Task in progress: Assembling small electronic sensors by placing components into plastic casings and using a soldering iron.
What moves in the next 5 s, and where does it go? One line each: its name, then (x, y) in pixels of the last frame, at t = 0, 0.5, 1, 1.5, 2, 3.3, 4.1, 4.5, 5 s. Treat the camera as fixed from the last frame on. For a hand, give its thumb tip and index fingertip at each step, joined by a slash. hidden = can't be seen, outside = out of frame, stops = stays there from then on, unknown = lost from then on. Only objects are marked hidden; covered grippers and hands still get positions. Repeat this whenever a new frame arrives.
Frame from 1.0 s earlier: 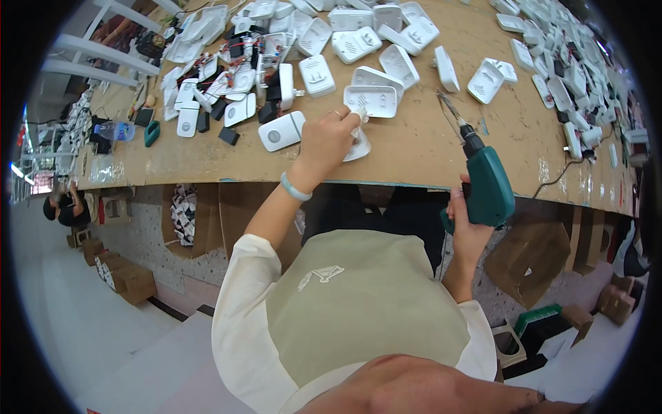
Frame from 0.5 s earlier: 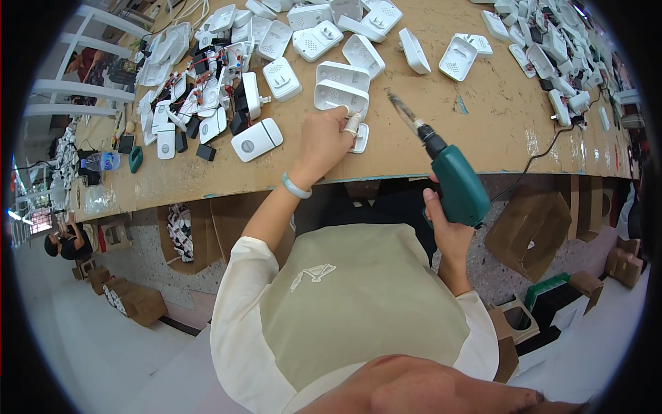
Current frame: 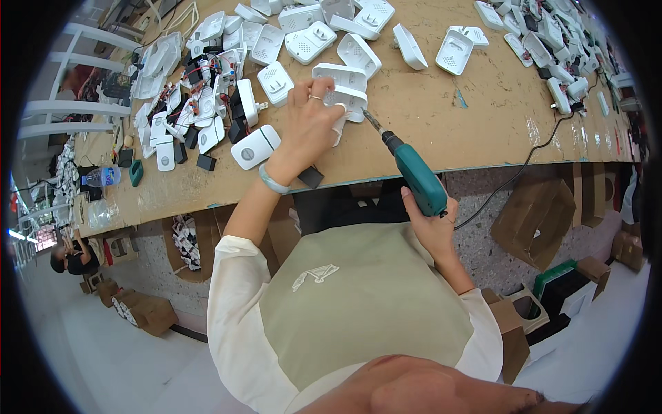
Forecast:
teal soldering gun: (417, 176) (399, 161) (398, 161) (396, 161) (397, 164) (426, 166) (391, 150) stops
left hand: (330, 121)/(333, 116) (338, 113)/(339, 107) (332, 118)/(342, 108) (333, 118)/(342, 107) (333, 117)/(342, 107) (334, 122)/(333, 113) (331, 112)/(337, 99) stops
right hand: (406, 190)/(412, 181) (391, 178)/(401, 166) (392, 177)/(400, 168) (391, 179)/(399, 168) (393, 183)/(401, 170) (408, 182)/(412, 173) (389, 170)/(396, 156) (388, 168)/(396, 158) (388, 171)/(397, 162)

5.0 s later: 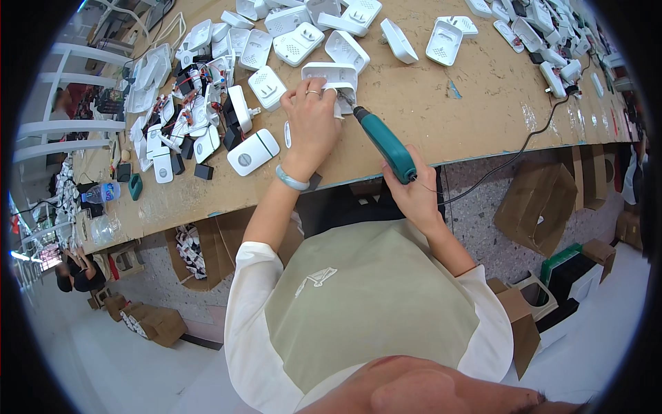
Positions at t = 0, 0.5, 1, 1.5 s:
teal soldering gun: (386, 145) (387, 145) (385, 145) (404, 155)

